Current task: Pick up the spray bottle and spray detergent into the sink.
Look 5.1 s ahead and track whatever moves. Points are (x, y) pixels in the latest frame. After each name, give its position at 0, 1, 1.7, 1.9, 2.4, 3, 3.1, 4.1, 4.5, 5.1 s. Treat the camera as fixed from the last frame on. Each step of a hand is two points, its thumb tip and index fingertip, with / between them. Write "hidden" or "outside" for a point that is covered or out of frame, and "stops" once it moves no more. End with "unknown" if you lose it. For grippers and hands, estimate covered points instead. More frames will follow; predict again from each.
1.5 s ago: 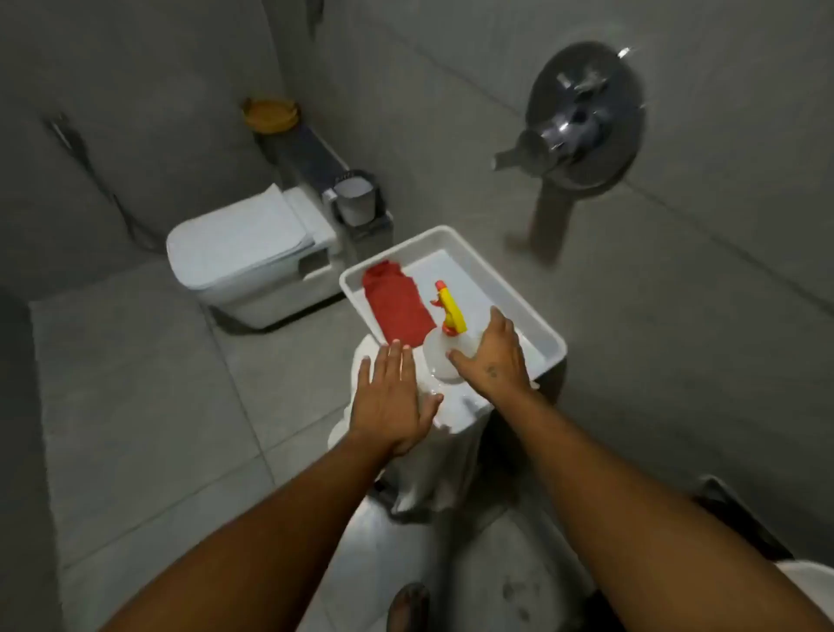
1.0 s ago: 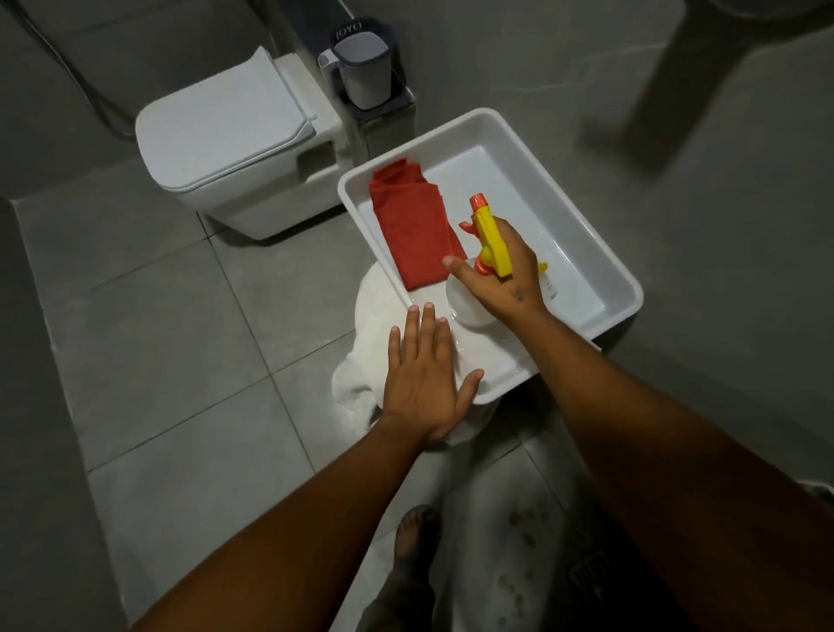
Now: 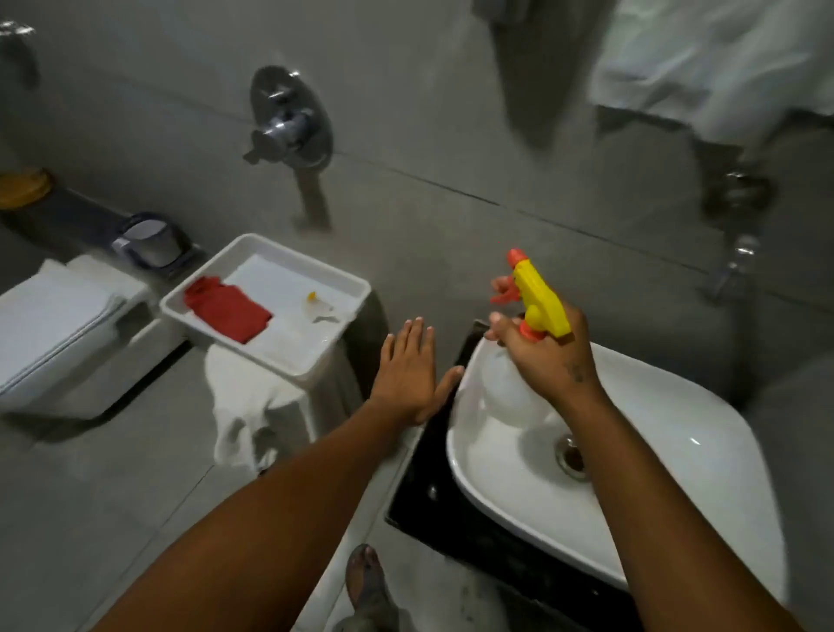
clear spray bottle with yellow nozzle: (524, 354) outside outside outside outside outside outside outside outside (600, 475)
left hand: (459, 364)/(427, 326) (512, 432)/(486, 388) (515, 438)/(487, 394) (514, 434)/(487, 390) (514, 433)/(485, 390) (513, 432)/(485, 389) (513, 432)/(484, 389) (510, 432)/(483, 389) (508, 432)/(479, 389) (436, 406)/(413, 365)
right hand: (494, 315)/(509, 250) (610, 559)/(626, 512) (700, 613)/(738, 577) (679, 624)/(706, 582) (596, 592)/(616, 539) (660, 591)/(693, 553) (675, 584)/(715, 551) (639, 515)/(666, 480) (664, 533)/(687, 500) (558, 386)/(563, 398)

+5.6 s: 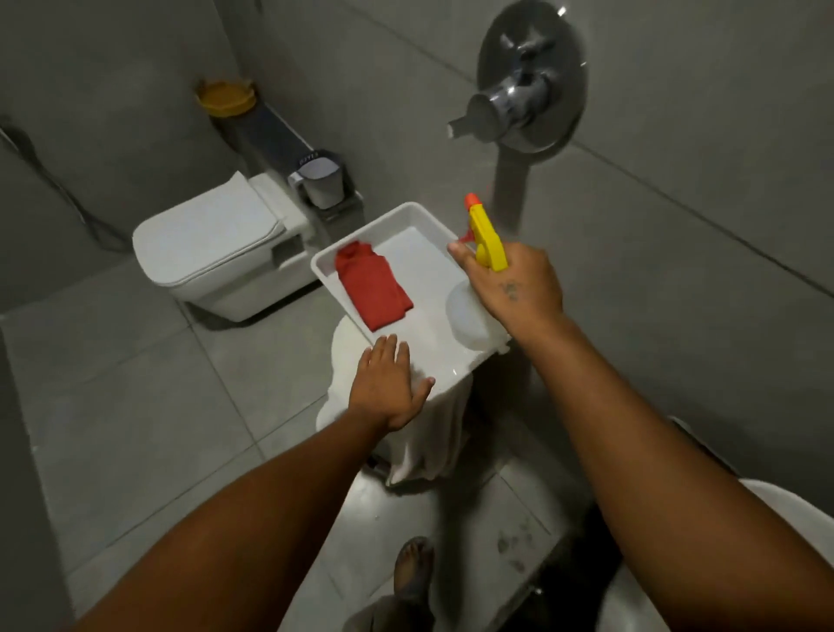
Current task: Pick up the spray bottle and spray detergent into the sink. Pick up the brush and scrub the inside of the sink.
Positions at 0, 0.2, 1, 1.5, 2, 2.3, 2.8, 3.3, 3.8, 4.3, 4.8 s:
clear spray bottle with yellow nozzle: (478, 287) (430, 296) (420, 321) stops
white scrub brush with yellow tip: (502, 348) (494, 341) (463, 313) (557, 354) outside outside outside outside outside outside outside
left hand: (433, 373)/(403, 338) (424, 362)/(397, 332) (422, 370)/(395, 341) (477, 407)/(448, 359) outside/(673, 528) outside/(709, 571) outside/(711, 569) outside/(715, 573) outside/(708, 571) stops
right hand: (458, 240)/(471, 267) (415, 264)/(422, 272) (482, 342)/(488, 337) (565, 362)/(563, 358) outside outside outside outside outside outside outside

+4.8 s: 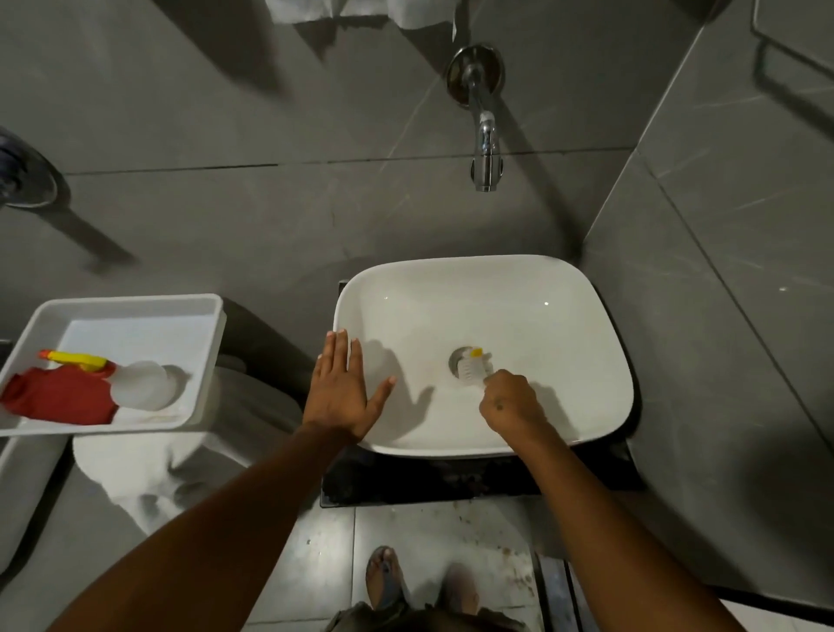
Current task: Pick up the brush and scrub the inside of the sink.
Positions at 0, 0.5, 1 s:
white scrub brush with yellow tip: (481, 374) (493, 385) (452, 385)
right hand: (495, 394)/(490, 390) (513, 390)/(513, 387) (474, 401)/(467, 407)

